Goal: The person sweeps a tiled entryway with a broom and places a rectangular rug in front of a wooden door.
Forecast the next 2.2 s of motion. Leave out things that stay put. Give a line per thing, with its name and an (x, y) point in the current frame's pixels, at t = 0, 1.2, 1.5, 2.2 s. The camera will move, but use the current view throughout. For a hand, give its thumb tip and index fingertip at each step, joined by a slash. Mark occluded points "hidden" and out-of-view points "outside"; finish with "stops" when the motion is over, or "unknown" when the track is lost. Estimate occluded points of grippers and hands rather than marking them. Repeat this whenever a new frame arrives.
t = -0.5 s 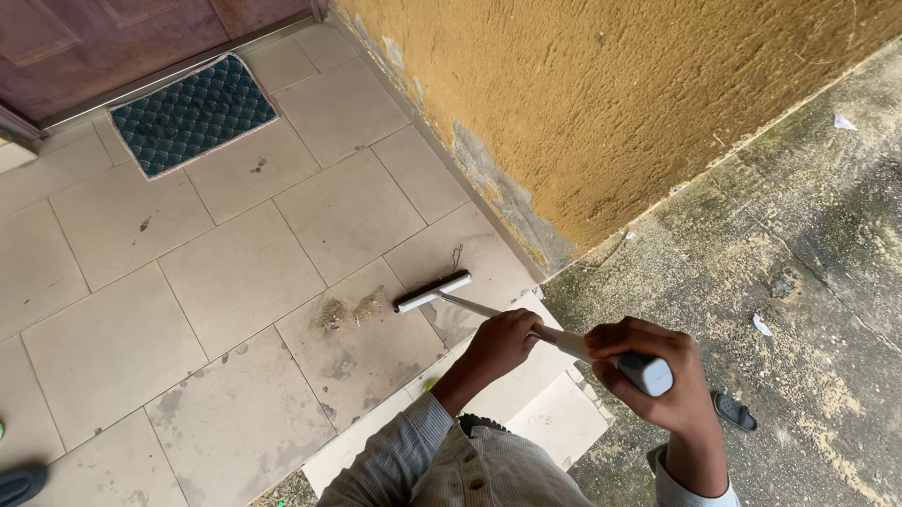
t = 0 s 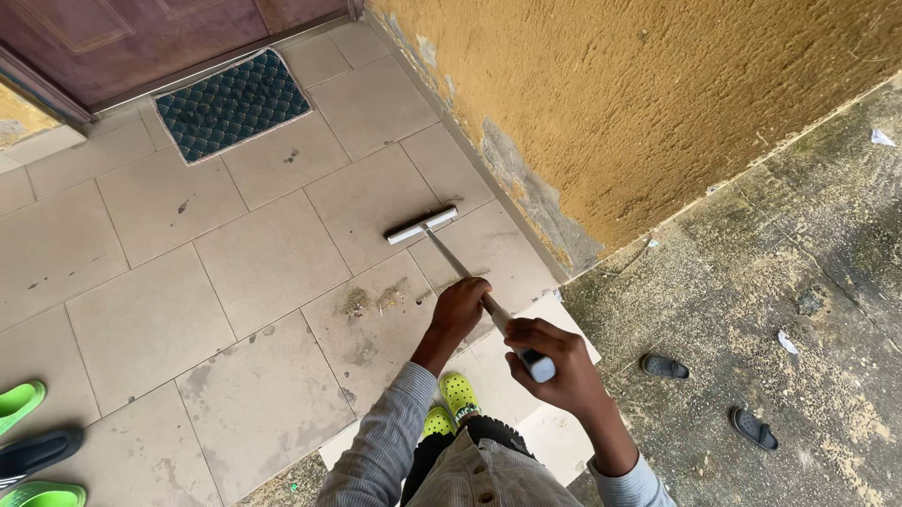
long-handled gray and white broom: (464, 273) (486, 276) (462, 297) (475, 357)
left hand: (479, 297)/(486, 289) (508, 300)/(511, 299) (484, 313)/(488, 311) (498, 364)/(503, 359)
right hand: (509, 359)/(508, 342) (574, 374)/(570, 360) (561, 379)/(557, 368) (611, 470)/(611, 465)

